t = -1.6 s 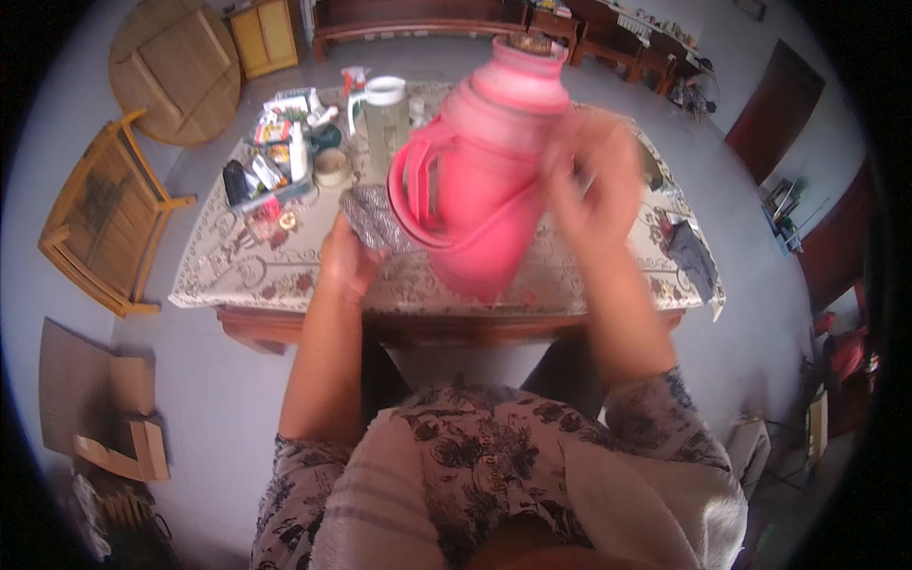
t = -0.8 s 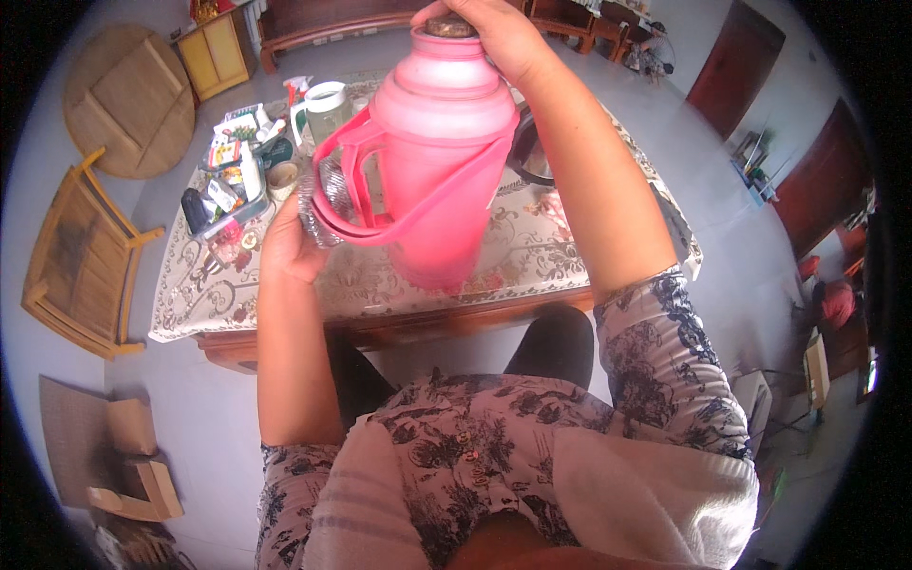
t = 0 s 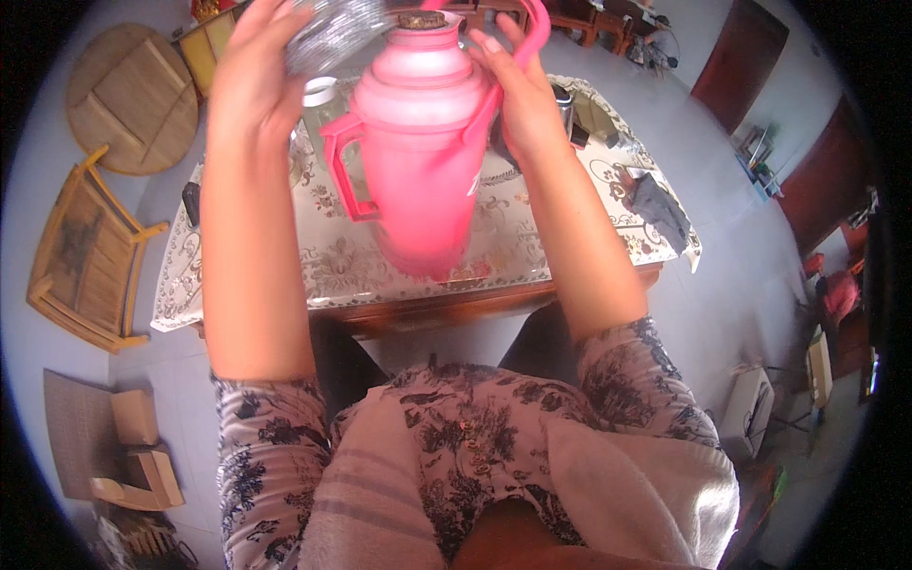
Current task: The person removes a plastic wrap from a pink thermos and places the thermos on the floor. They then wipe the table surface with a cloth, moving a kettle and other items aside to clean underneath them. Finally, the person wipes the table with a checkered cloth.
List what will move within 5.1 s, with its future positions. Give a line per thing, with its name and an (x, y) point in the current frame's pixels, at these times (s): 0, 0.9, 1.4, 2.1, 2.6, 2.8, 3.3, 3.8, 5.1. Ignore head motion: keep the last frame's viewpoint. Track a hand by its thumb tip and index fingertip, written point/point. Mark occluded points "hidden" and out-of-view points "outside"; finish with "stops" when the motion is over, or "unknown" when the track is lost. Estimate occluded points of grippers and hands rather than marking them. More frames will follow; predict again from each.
silver mesh scrubbing cloth: (336, 34) (330, 193) (352, 127) (281, 153) (343, 110) (357, 145) (356, 139) (359, 128) (399, 166)
left hand: (307, 2)/outside (324, 203)/(289, 175) (387, 144)/(318, 112) (286, 168)/(278, 165) (373, 115)/(338, 101) (416, 175)/(381, 140) (381, 172)/(376, 138) (378, 143)/(363, 119) (396, 142)/(353, 122)
right hand: (486, 47)/(498, 21) (522, 59)/(507, 59) (411, 35)/(399, 48) (395, 39)/(444, 23) (398, 36)/(444, 24) (402, 34)/(448, 28) (401, 31)/(435, 24) (409, 29)/(435, 29) (406, 32)/(447, 32)

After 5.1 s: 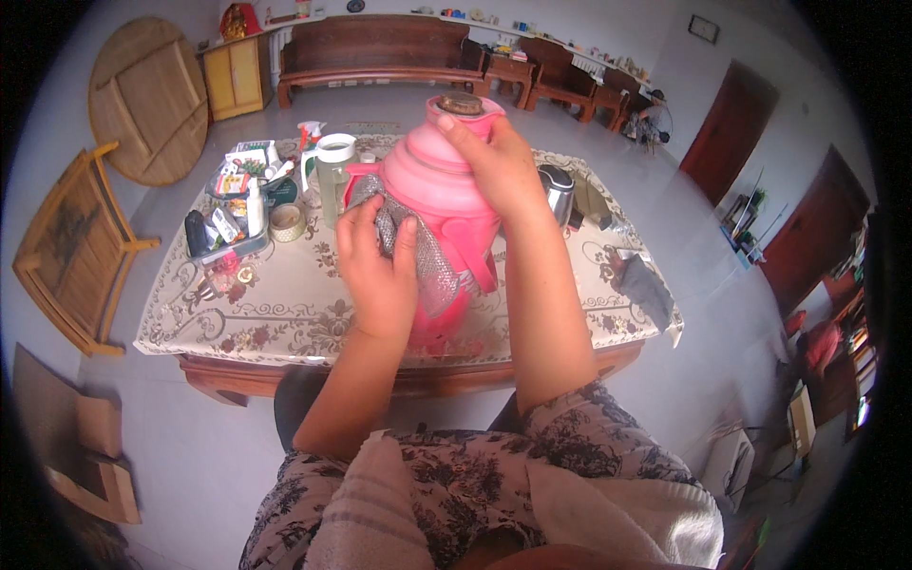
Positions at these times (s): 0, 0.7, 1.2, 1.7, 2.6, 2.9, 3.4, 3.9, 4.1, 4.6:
silver mesh scrubbing cloth: (416, 249) (395, 203) (431, 231) (340, 218) (386, 204) (385, 197) (384, 198) (396, 214) (415, 223) (410, 218)
left hand: (416, 226)/(377, 199) (388, 188)/(373, 174) (424, 202)/(380, 178) (341, 198)/(325, 211) (408, 235)/(404, 201) (401, 226)/(396, 190) (404, 226)/(397, 202) (406, 211)/(394, 208) (427, 216)/(412, 210) (430, 222)/(411, 215)

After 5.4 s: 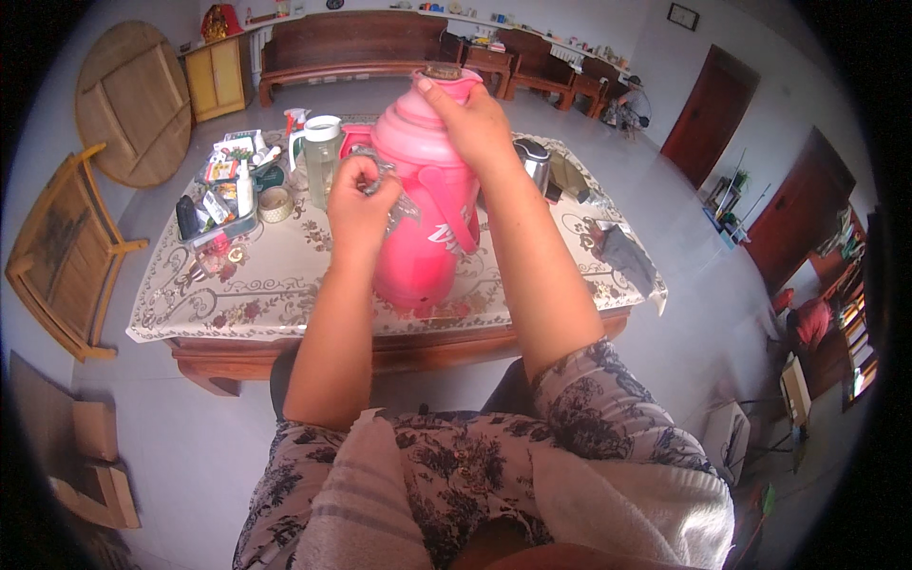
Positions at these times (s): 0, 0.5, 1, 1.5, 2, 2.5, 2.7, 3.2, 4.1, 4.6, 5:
silver mesh scrubbing cloth: (388, 185) (363, 162) (366, 158) (379, 166) (366, 139) (391, 146) (374, 144) (412, 145) (426, 147) (371, 145) (369, 142)
left hand: (393, 175)/(377, 176) (365, 162)/(360, 155) (379, 174)/(377, 161) (385, 181)/(385, 169) (370, 141)/(369, 132) (395, 160)/(397, 156) (373, 148)/(376, 143) (418, 165)/(417, 161) (432, 174)/(437, 162) (363, 148)/(369, 129) (364, 147)/(368, 137)

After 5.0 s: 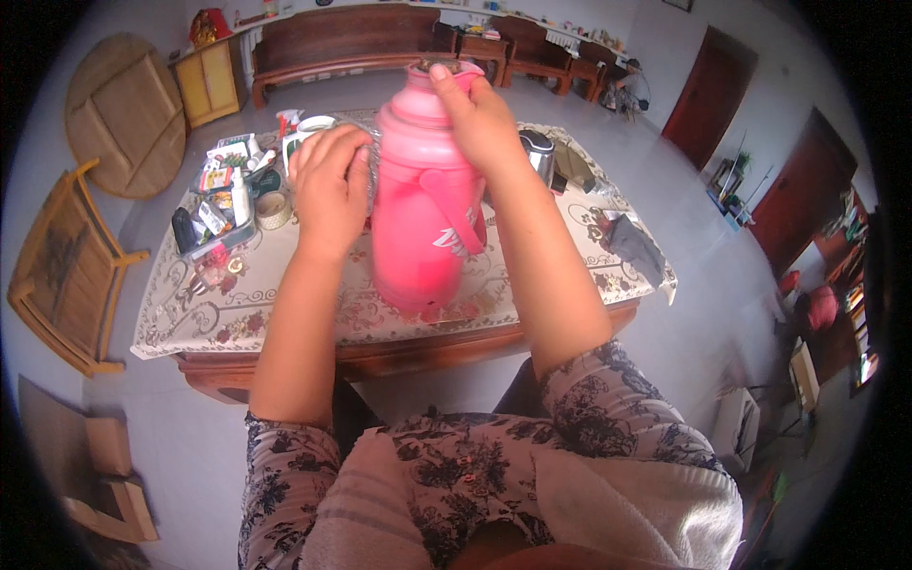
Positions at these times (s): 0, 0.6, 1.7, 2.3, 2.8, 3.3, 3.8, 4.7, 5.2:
silver mesh scrubbing cloth: (368, 145) (400, 193) (394, 203) (411, 218) (416, 224) (432, 229) (420, 218) (425, 226) (431, 230)
left hand: (362, 152)/(366, 141) (394, 194)/(393, 188) (364, 174)/(362, 172) (377, 192)/(364, 176) (390, 203)/(383, 177) (415, 226)/(402, 190) (392, 196)/(379, 162) (399, 204)/(389, 169) (412, 221)/(390, 187)

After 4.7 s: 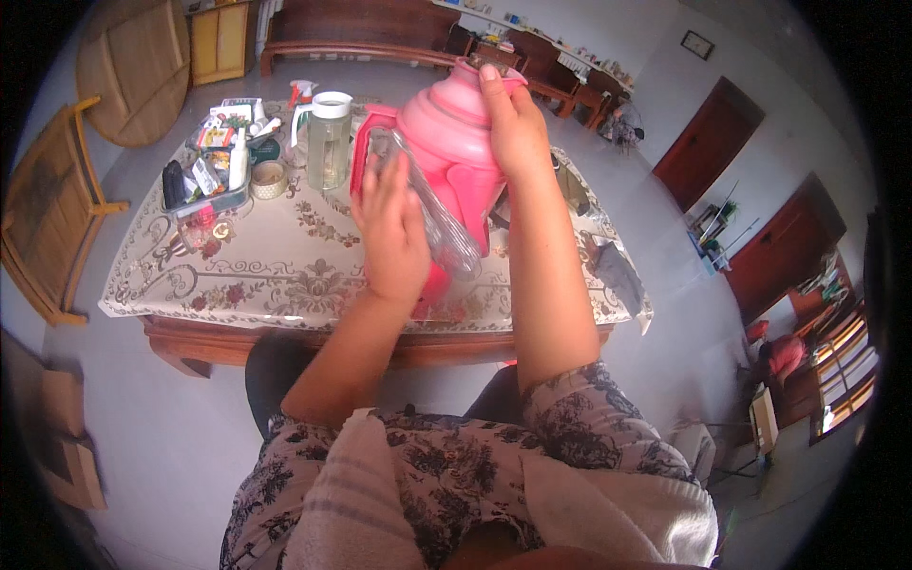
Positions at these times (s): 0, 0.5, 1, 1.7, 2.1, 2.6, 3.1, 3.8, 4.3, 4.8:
pink thermos: (446, 182) (446, 185) (433, 188) (443, 183) (441, 185) (436, 187) (441, 184) (440, 183) (443, 184) (432, 198)
silver mesh scrubbing cloth: (437, 222) (441, 227) (409, 278) (422, 207) (414, 210) (409, 231) (403, 226) (415, 226) (408, 219) (336, 275)
left hand: (416, 195)/(411, 158) (424, 215)/(407, 177) (385, 255)/(372, 226) (421, 230)/(428, 197) (411, 236)/(423, 203) (407, 256)/(421, 222) (397, 223)/(400, 185) (392, 199)/(392, 160) (391, 186)/(390, 148) (305, 264)/(302, 243)
right hand: (487, 71)/(494, 90) (490, 72)/(496, 90) (489, 67)/(494, 86) (489, 70)/(494, 86) (487, 69)/(496, 87) (482, 67)/(494, 89) (488, 69)/(496, 87) (485, 68)/(496, 86) (489, 69)/(496, 88) (503, 59)/(489, 66)

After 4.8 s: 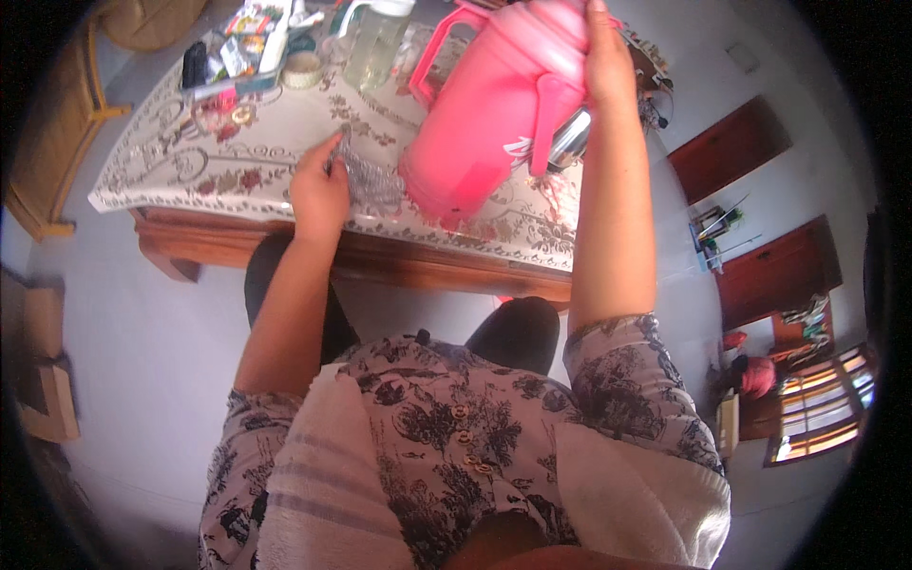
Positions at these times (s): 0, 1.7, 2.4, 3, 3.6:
pink thermos: (493, 111) (511, 98) (510, 100) (498, 102) (510, 92)
silver mesh scrubbing cloth: (366, 177) (424, 84) (363, 144) (217, 211) (319, 134)
left hand: (337, 158)/(338, 135) (407, 106)/(426, 87) (339, 141)/(345, 103) (198, 202)/(202, 167) (271, 98)/(248, 64)
right hand: (600, 3)/(575, 6) (591, 0)/(578, 20) outside/(572, 15) (589, 7)/(578, 17) (580, 3)/(572, 27)

